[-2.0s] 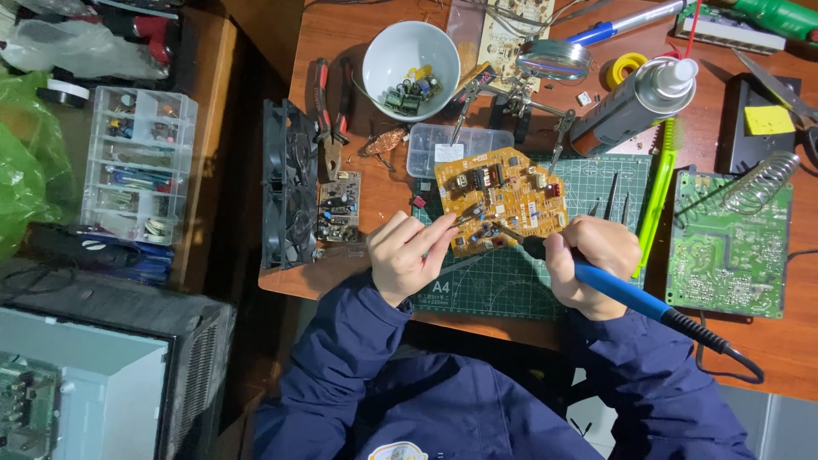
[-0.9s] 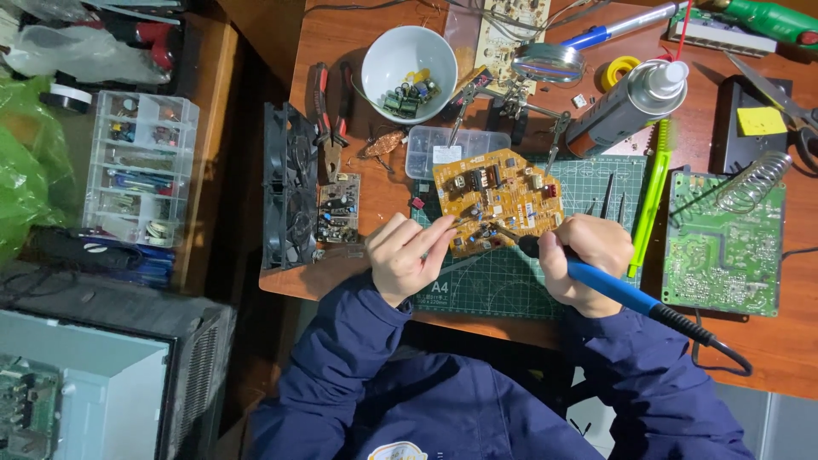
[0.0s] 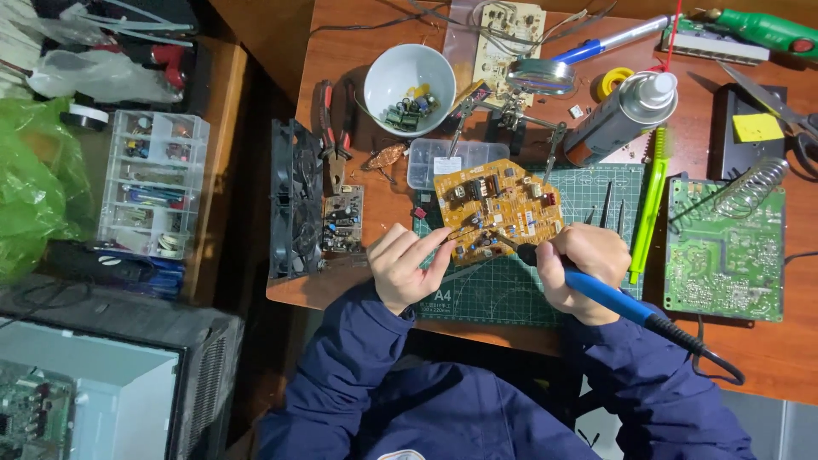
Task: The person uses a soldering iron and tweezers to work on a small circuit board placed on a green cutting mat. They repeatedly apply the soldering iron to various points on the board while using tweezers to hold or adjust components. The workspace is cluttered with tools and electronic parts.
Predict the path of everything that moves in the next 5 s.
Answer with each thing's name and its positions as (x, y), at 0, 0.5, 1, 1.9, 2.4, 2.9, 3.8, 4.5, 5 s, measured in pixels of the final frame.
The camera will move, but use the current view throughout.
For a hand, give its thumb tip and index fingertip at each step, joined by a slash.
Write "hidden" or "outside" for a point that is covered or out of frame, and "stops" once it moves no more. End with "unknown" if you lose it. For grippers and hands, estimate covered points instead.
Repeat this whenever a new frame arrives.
blue-handled soldering iron: (598, 291) (599, 293) (597, 293) (600, 293) (597, 291) (603, 290) (608, 292) (648, 310) (668, 325)
right hand: (548, 239)/(556, 273) (547, 241)/(555, 273) (547, 239)/(555, 272) (548, 241)/(554, 272) (547, 240)/(554, 271) (552, 238)/(561, 270) (559, 239)/(566, 274) (609, 268)/(599, 275) (636, 279)/(631, 296)

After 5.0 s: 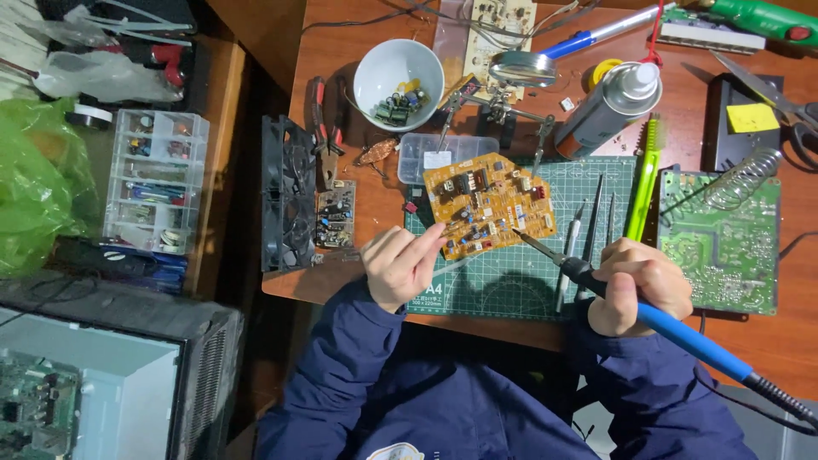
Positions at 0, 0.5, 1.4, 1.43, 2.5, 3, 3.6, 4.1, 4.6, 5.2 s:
blue-handled soldering iron: (652, 317) (679, 334) (666, 330) (666, 330) (652, 321) (649, 318) (648, 311) (633, 307) (640, 311) (642, 312)
black tweezers: (449, 226) (486, 270) (489, 277) (488, 277) (486, 278) (486, 280) (462, 260) (454, 243) (482, 281) (482, 275)
left hand: (442, 238)/(442, 225) (486, 274)/(482, 268) (485, 280)/(478, 280) (484, 280)/(479, 279) (478, 276)/(476, 279) (479, 279)/(477, 278) (457, 265)/(455, 257) (444, 247)/(445, 240) (477, 282)/(475, 275) (478, 279)/(474, 274)
right hand: (620, 271)/(617, 289) (659, 296)/(631, 295) (637, 285)/(615, 291) (637, 285)/(615, 290) (624, 274)/(615, 290) (618, 273)/(610, 285) (620, 268)/(610, 276) (601, 266)/(595, 275) (610, 268)/(600, 274) (610, 269)/(600, 274)

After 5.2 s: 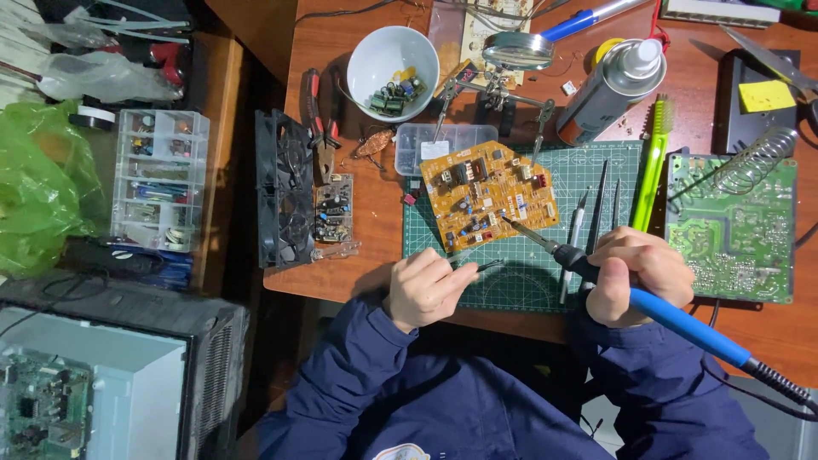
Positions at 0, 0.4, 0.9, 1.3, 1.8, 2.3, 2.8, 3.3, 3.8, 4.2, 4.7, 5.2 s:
blue-handled soldering iron: (645, 303) (645, 300) (608, 293) (597, 286) (595, 282) (618, 254) (615, 255) (601, 260) (586, 262) (578, 266) stops
black tweezers: (482, 267) (455, 248) (451, 229) stops
left hand: (477, 272)/(474, 266) (450, 255)/(446, 244) (440, 233)/(444, 228) (443, 233)/(449, 227) stops
right hand: (611, 259)/(603, 265) (613, 258)/(603, 262) (568, 244)/(563, 264) (557, 241)/(553, 260) (555, 236)/(549, 255) (586, 251)/(575, 228) (575, 242)/(588, 230) (562, 235)/(557, 231) (545, 239)/(541, 238) (532, 241)/(529, 240) stops

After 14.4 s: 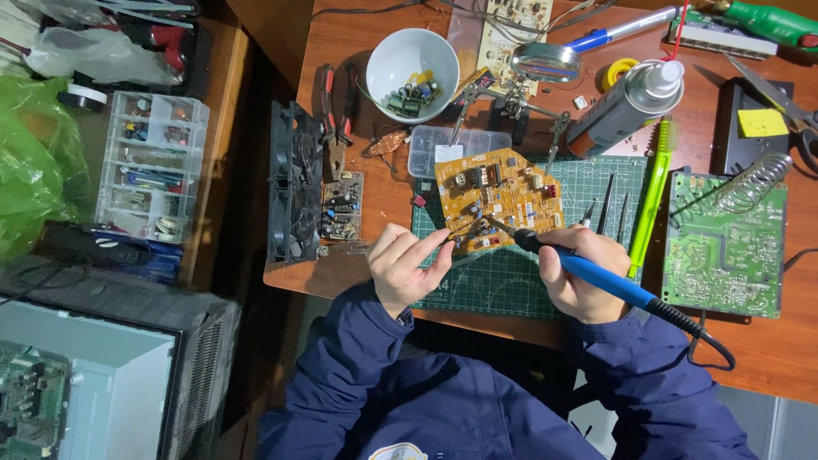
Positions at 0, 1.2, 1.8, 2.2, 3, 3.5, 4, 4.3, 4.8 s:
blue-handled soldering iron: (588, 271) (650, 331) (653, 314) (648, 309) (647, 307) (639, 300) (633, 299) stops
black tweezers: (455, 233) (488, 263) (484, 257) (489, 261) (485, 258) (463, 233) stops
left hand: (448, 239)/(448, 233) (484, 268)/(477, 262) (475, 264)/(472, 258) (484, 264)/(472, 266) (477, 265)/(475, 259) (453, 242)/(450, 232) (457, 238)/(457, 231) stops
right hand: (547, 244)/(536, 239) (620, 311)/(614, 289) (626, 296)/(620, 274) (620, 289)/(613, 269) (617, 283)/(613, 264) (609, 276)/(608, 258) (599, 278)/(597, 257) (591, 276)/(587, 257) (599, 279)/(596, 261)

